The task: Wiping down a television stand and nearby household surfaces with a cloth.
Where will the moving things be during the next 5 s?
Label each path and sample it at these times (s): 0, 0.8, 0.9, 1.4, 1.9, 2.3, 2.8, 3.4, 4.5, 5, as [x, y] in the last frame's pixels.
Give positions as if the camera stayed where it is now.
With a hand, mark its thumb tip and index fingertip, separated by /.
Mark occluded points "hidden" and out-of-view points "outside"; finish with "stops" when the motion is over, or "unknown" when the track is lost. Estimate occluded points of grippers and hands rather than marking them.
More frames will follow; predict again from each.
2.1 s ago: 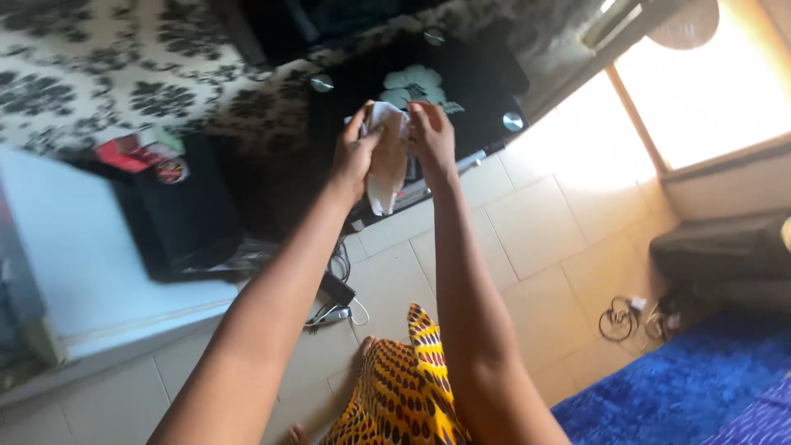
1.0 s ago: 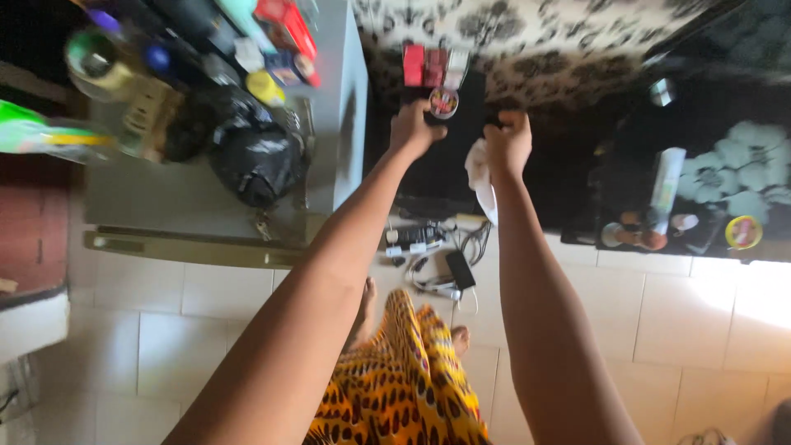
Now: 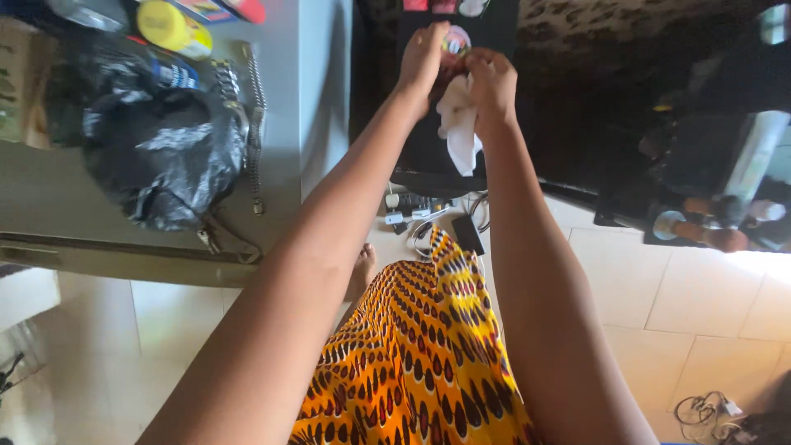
white cloth: [459, 124] outside hidden hidden hidden hidden hidden hidden hidden outside
round tin with red and black lid: [454, 44] [666, 279] hidden hidden hidden hidden hidden hidden hidden hidden
left hand: [446, 24]/[449, 41] [561, 55]/[750, 58] unknown

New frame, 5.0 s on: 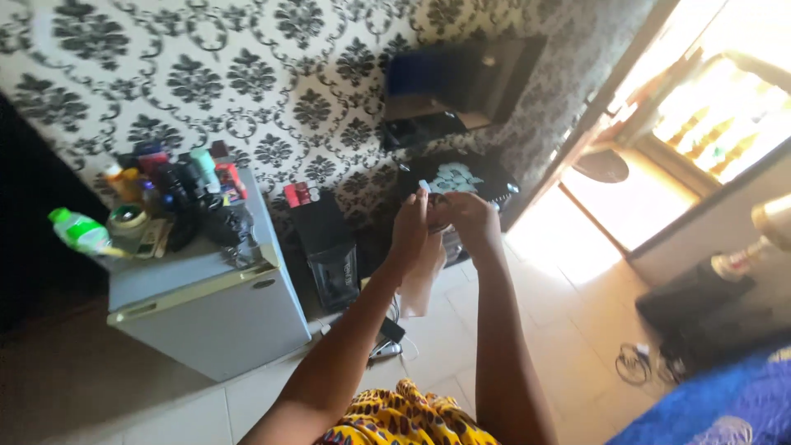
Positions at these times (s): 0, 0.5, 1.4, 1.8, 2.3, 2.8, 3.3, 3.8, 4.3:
white cloth: [423, 266] [406, 248] [431, 233] [430, 233] [428, 229] [419, 216] [429, 235] [536, 263] [574, 304]
round tin with red and black lid: [439, 213] [495, 173] [451, 187] [437, 198] [433, 190] stops
left hand: [426, 209]/[422, 190] [420, 190]/[426, 195] [436, 196]/[432, 201] [429, 200]/[428, 206] [424, 195]/[425, 199] [402, 187]/[405, 187] [397, 215]/[399, 211] [510, 239]/[511, 248] [555, 294]/[554, 291]
right hand: [442, 213]/[447, 199] [505, 184]/[507, 181] [450, 193]/[455, 189] [438, 203]/[442, 199] [445, 195]/[443, 195] [423, 177]/[417, 177] [437, 215]/[430, 213] [562, 239]/[559, 234] [607, 302]/[608, 294]

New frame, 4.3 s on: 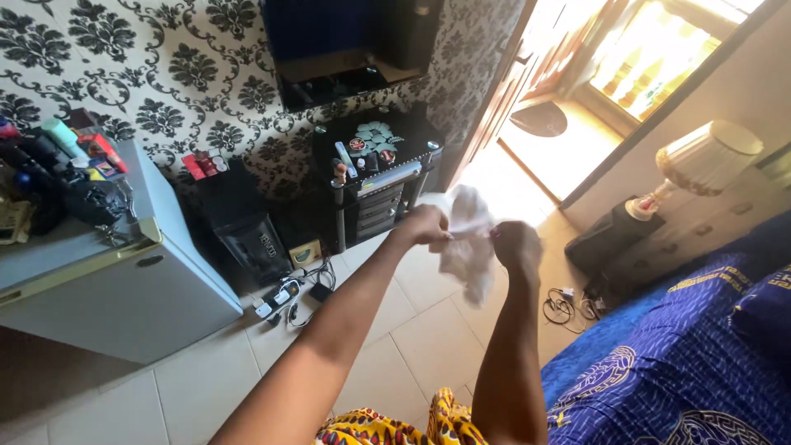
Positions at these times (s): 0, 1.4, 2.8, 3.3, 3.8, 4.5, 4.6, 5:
white cloth: [466, 239] [258, 187] [241, 193] [240, 195] [206, 163] [202, 53] [178, 58] [232, 88]
bright red box: [193, 167] [193, 167] [193, 167] [196, 160] [187, 134] [159, 58] [130, 20] [133, 34]
left hand: [448, 231]/[449, 228] [228, 200]/[232, 199] [217, 185]/[187, 169] [214, 178]/[195, 176] [235, 184]/[217, 176] [176, 91]/[200, 95] [175, 76]/[202, 80] [156, 45]/[173, 49]
right hand: [495, 234]/[498, 227] [276, 158]/[269, 153] [254, 195]/[243, 185] [253, 196]/[242, 184] [217, 173]/[209, 167] [214, 31]/[211, 35] [185, 42]/[193, 49] [239, 47]/[238, 39]

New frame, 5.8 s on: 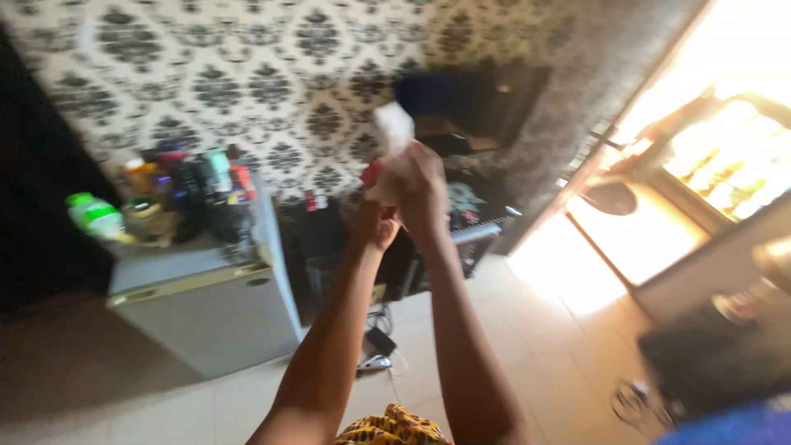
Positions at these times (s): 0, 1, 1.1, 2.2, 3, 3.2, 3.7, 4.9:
white cloth: [393, 146] [434, 199] [425, 187] [396, 211] [442, 207] [440, 209] [433, 205] [372, 182]
bright red box: [373, 176] [389, 174] [395, 186] [439, 174] [463, 192] [462, 193] [452, 183] [452, 183]
left hand: [380, 177]/[390, 169] [395, 172]/[376, 154] [382, 175]/[388, 158] [396, 180]/[395, 194] [438, 197]/[433, 197] [437, 199]/[432, 199] [427, 195]/[425, 194] [333, 189]/[333, 177]
right hand: [401, 173]/[412, 147] [431, 206]/[427, 190] [420, 186]/[418, 182] [431, 181]/[451, 162] [460, 200]/[468, 190] [460, 202]/[467, 192] [465, 194]/[471, 190] [380, 172]/[374, 168]

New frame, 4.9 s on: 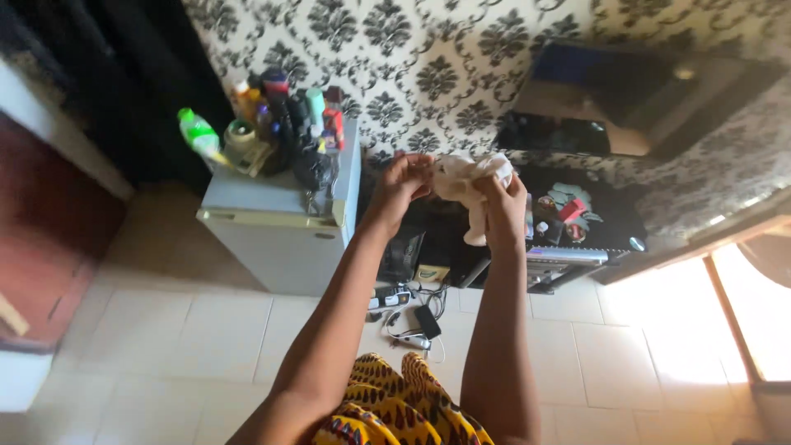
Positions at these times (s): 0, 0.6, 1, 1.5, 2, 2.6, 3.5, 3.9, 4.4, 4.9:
white cloth: [467, 185] [431, 179] [422, 186] [419, 195] [420, 198] [445, 169] [470, 300] [441, 270] [392, 231] [396, 242]
dark maroon box: [403, 161] [403, 161] [403, 161] [403, 161] [408, 166] [404, 160] [392, 278] [366, 279] [357, 254] [347, 224]
left hand: [423, 177]/[429, 164] [394, 170]/[394, 160] [400, 182]/[385, 159] [408, 187]/[393, 161] [413, 186]/[405, 172] [424, 186]/[427, 171] [419, 275]/[436, 244] [412, 270]/[425, 245] [414, 241]/[427, 232] [375, 220]/[410, 201]
right hand: [481, 178]/[477, 170] [440, 165]/[441, 163] [430, 177]/[439, 180] [423, 188]/[431, 189] [425, 191]/[432, 193] [456, 159]/[470, 162] [480, 277]/[478, 269] [447, 257]/[455, 253] [394, 264]/[389, 243] [382, 270]/[411, 257]

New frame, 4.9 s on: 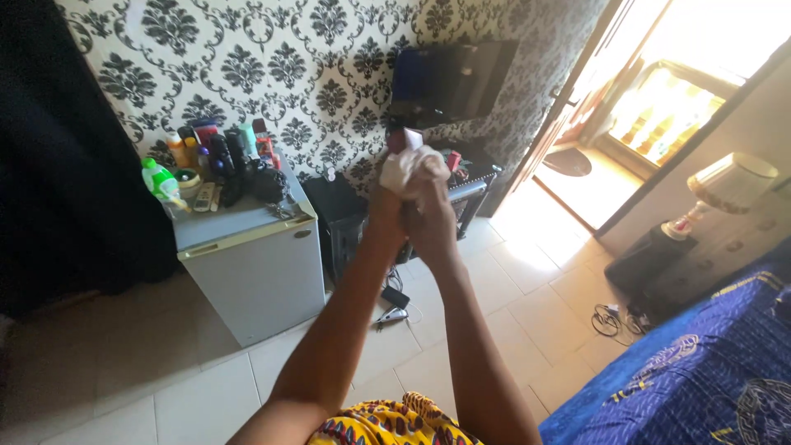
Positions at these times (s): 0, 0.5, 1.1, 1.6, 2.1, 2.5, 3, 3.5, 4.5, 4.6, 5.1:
white cloth: [412, 168] [411, 162] [419, 147] [492, 187] [435, 215] [469, 221] [445, 223] [413, 159] [409, 170] [410, 173] [404, 176]
dark maroon box: [400, 140] hidden hidden [408, 156] [411, 148] [487, 177] [481, 164] [452, 124] [441, 134] [437, 140] [430, 148]
left hand: [386, 164]/[395, 151] [435, 194]/[421, 152] [382, 158]/[429, 164] [398, 148]/[411, 146] [393, 144]/[402, 137] [458, 167]/[483, 166] [444, 159]/[458, 173] [429, 146]/[426, 142] [411, 164]/[405, 159] [411, 166]/[405, 161] [405, 171]/[398, 164]
right hand: [407, 197]/[428, 170] [409, 185]/[403, 170] [404, 176]/[397, 161] [518, 180]/[517, 170] [421, 215]/[433, 214] [484, 189]/[472, 190] [455, 194]/[456, 179] [445, 160]/[455, 146] [429, 162]/[437, 154] [425, 166]/[433, 157] [419, 181]/[422, 164]

